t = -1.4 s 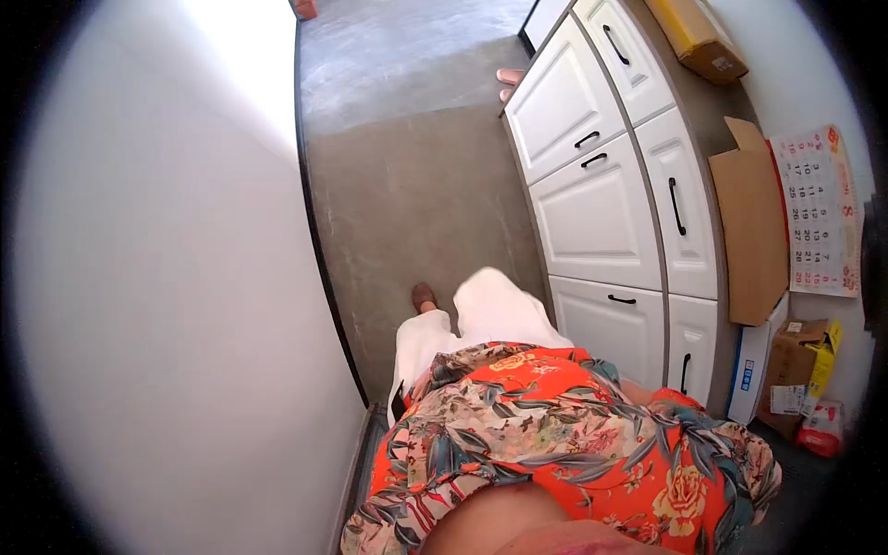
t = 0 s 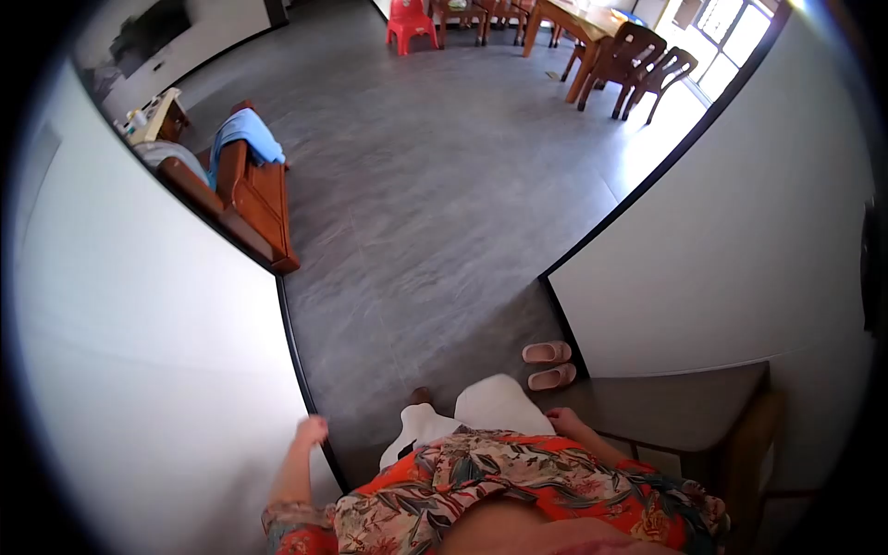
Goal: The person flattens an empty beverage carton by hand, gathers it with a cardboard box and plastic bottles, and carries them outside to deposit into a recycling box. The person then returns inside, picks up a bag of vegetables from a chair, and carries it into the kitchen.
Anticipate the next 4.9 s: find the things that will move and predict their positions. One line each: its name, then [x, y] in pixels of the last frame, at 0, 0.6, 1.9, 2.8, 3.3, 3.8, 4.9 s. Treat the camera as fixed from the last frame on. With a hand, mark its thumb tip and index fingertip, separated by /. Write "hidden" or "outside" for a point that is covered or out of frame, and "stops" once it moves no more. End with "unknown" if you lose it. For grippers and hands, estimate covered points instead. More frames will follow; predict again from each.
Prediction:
clear plastic bag of green vegetables: hidden [455, 0] [455, 0] [455, 0] [455, 0] [343, 25] [493, 162]
left hand: [323, 433]/[325, 434] [351, 402]/[351, 395] [326, 358]/[328, 359] [356, 218]/[355, 218] [332, 126]/[328, 122] [331, 93]/[329, 94] [515, 99]/[518, 102]
right hand: [544, 419]/[543, 420] [555, 381]/[552, 382] [575, 277]/[572, 280] [551, 254]/[551, 262] [529, 248]/[528, 256] [478, 189]/[478, 201] [542, 173]/[539, 174]

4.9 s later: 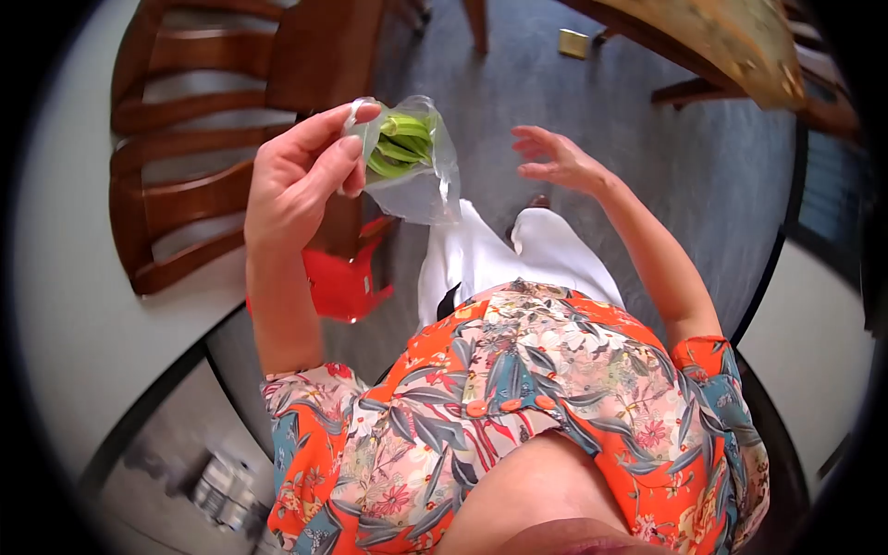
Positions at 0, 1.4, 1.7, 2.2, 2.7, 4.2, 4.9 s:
clear plastic bag of green vegetables: [405, 155] [598, 170] [596, 154] [566, 164] [561, 159] hidden hidden
left hand: [355, 139]/[373, 110] [631, 272]/[631, 89] [547, 183]/[560, 152] [557, 186]/[560, 155] [539, 169]/[542, 141] unknown
right hand: [521, 169]/[515, 132] [677, 172]/[606, 145] [632, 158]/[589, 143] [585, 186]/[553, 168] [581, 184]/[557, 166] unknown

